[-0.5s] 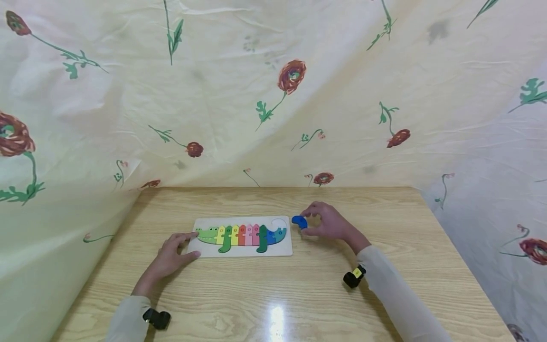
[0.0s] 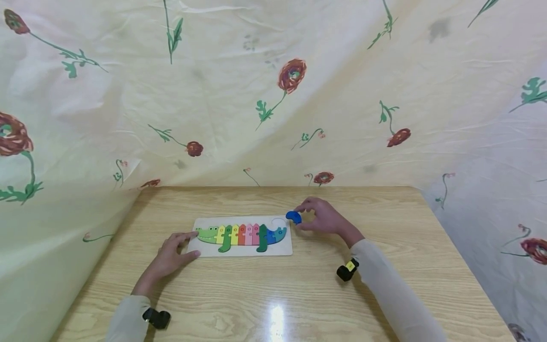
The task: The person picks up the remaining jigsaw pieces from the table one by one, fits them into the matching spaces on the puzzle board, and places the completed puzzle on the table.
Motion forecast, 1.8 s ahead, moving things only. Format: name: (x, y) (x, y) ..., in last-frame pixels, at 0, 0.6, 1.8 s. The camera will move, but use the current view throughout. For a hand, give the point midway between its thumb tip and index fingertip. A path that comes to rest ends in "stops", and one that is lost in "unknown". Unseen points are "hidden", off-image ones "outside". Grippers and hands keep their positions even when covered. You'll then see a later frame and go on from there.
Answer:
dark blue curved jigsaw piece: (294, 217) (282, 214) (278, 222)
right hand: (304, 220) (291, 217) (288, 225)

